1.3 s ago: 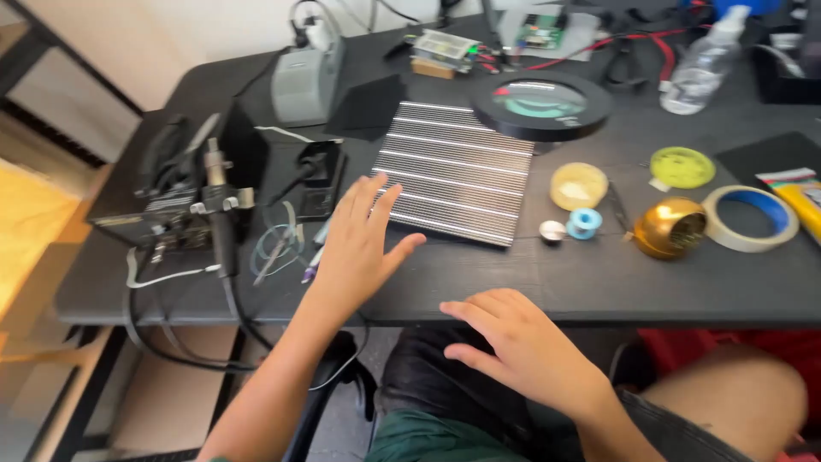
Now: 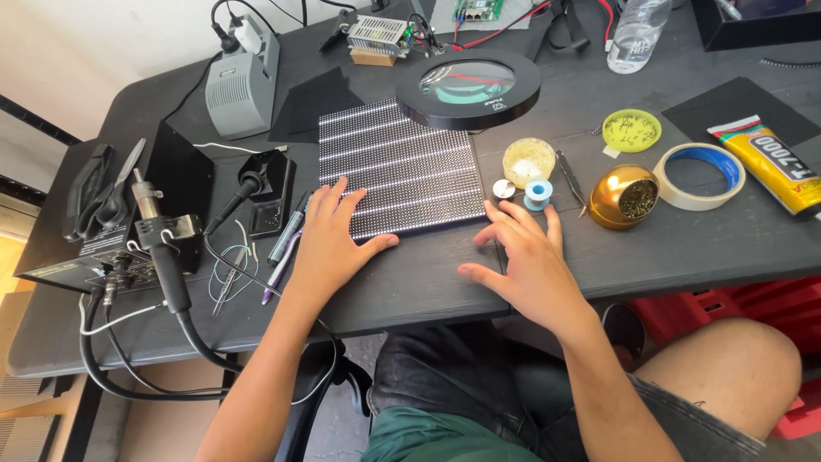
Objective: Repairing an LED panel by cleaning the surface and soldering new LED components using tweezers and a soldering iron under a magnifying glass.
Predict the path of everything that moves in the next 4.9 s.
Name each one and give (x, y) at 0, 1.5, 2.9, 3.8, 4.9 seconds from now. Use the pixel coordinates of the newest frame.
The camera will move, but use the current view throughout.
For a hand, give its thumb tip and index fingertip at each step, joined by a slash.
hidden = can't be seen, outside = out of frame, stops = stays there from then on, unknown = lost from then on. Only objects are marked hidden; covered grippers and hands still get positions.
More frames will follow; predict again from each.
square LED matrix panel: (400, 173) (416, 201) stops
clear spray bottle: (638, 31) (638, 31) outside (743, 282) (616, 280)
purple and white toothbrush: (281, 268) (281, 268) (281, 268) (281, 268) (299, 244)
left hand: (397, 239)/(363, 193) (533, 219)/(558, 142) (703, 23)/outside (719, 311)/(780, 185) (287, 273)/(271, 262)
right hand: (461, 271)/(478, 245) (616, 239)/(619, 231) (687, 235)/(685, 221) (756, 314)/(800, 193) (598, 282)/(670, 207)

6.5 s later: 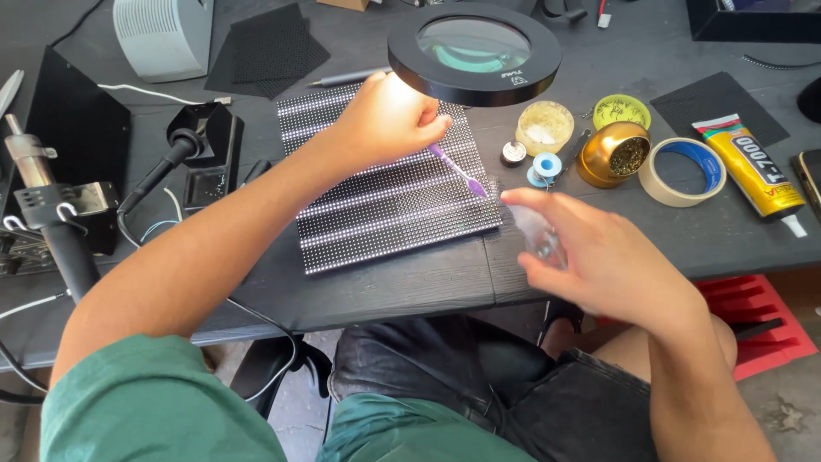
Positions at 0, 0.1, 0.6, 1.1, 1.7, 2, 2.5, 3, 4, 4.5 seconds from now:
clear spray bottle: (541, 236) (521, 263) (467, 263) (462, 255) (463, 254) (461, 252) (462, 254) (460, 256) (549, 257) (480, 271)
purple and white toothbrush: (452, 164) (456, 166) (482, 173) (484, 143) (491, 132) (491, 138) (496, 143) (490, 139) (485, 158) (485, 164)
left hand: (440, 120)/(408, 135) (445, 124)/(416, 138) (458, 125)/(438, 137) (472, 116)/(455, 125) (476, 119)/(457, 128) (476, 125)/(457, 134) (476, 128)/(457, 136) (477, 119)/(455, 126) (462, 119)/(441, 129) (470, 135)/(447, 145)
right hand: (525, 267)/(502, 205) (513, 299)/(477, 232) (466, 298)/(436, 236) (479, 287)/(437, 234) (479, 290)/(437, 233) (479, 287)/(436, 231) (481, 286)/(437, 232) (477, 290)/(437, 235) (537, 280)/(517, 214) (489, 303)/(448, 249)

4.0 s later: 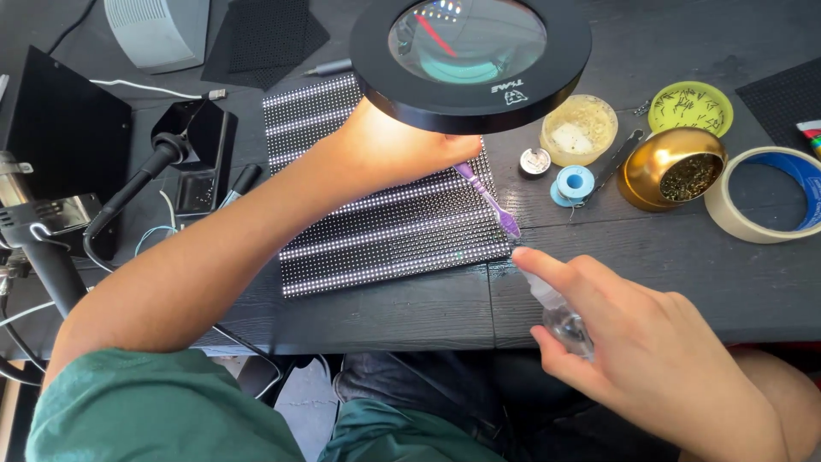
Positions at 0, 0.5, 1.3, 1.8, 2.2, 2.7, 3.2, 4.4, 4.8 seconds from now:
clear spray bottle: (562, 318) (472, 326) (473, 307) stops
purple and white toothbrush: (481, 190) (477, 197) (484, 192) (485, 187) (490, 218) (483, 198) (479, 179) (477, 179) (491, 214)
left hand: (466, 126)/(437, 140) (477, 144)/(447, 157) (485, 148)/(450, 162) (489, 152)/(452, 167) (490, 149)/(452, 161) (481, 145)/(450, 157) (476, 128)/(451, 141) (472, 125)/(453, 140) (479, 138)/(451, 152)
right hand: (545, 343)/(524, 258) (481, 365)/(432, 298) (478, 351)/(442, 281) stops

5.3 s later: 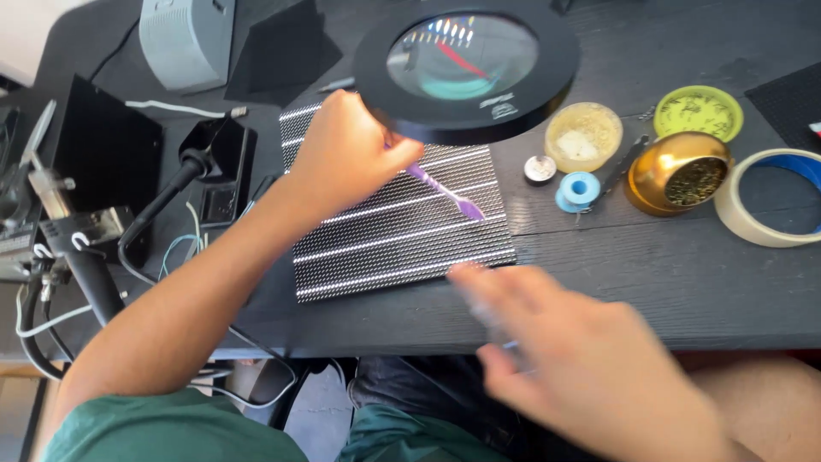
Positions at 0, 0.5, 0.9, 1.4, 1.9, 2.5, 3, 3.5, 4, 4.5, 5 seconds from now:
clear spray bottle: (504, 336) (513, 320) (527, 310) (528, 292) stops
purple and white toothbrush: (437, 187) (409, 202) (418, 219) (425, 208) (433, 206) (432, 223) (433, 226) (439, 218) (429, 210) (426, 197) (435, 211)
left hand: (408, 147)/(386, 165) (397, 152)/(362, 180) (407, 166)/(373, 189) (412, 153)/(388, 174) (415, 152)/(388, 176) (412, 161)/(387, 184) (412, 160)/(385, 186) (418, 158)/(391, 181) (410, 153)/(381, 176) (409, 147)/(382, 172) (409, 146)/(380, 174)
right hand: (496, 358)/(467, 270) (491, 335)/(458, 266) (500, 330)/(475, 253) (504, 318)/(473, 242) (508, 317)/(477, 242) (511, 320)/(478, 245) stops

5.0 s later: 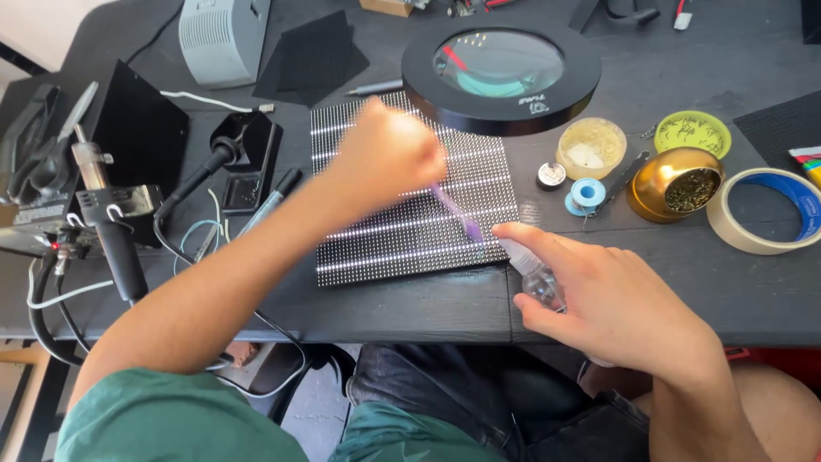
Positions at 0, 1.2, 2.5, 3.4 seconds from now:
clear spray bottle: (539, 282) (667, 232) stops
purple and white toothbrush: (450, 205) (384, 225) (380, 214) (376, 216)
left hand: (431, 144)/(403, 168) (391, 229)/(364, 222) (386, 213)/(363, 209) (381, 216)/(359, 212)
right hand: (524, 302)/(496, 234) (560, 335)/(574, 299) (462, 227)/(459, 218) (461, 229)/(458, 224)

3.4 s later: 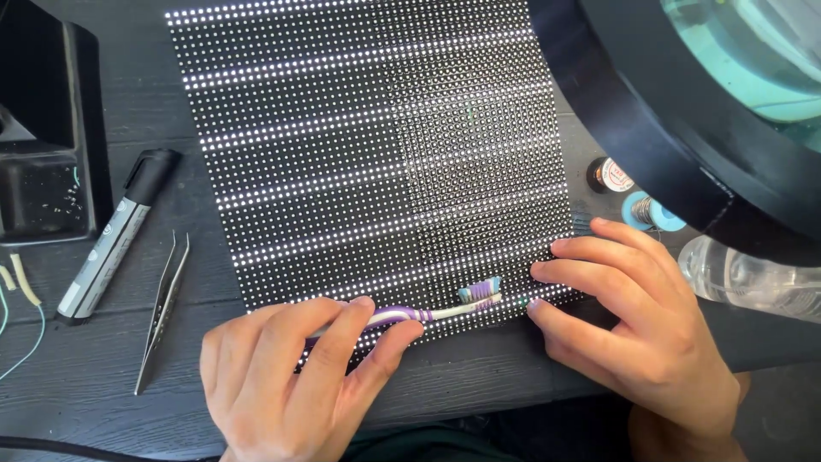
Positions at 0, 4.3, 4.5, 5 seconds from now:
left hand: (416, 316)/(368, 306) (502, 327)/(510, 321) (537, 381)/(543, 352) unknown
right hand: (543, 319)/(536, 309) (713, 431)/(708, 415) outside/(820, 444) outside

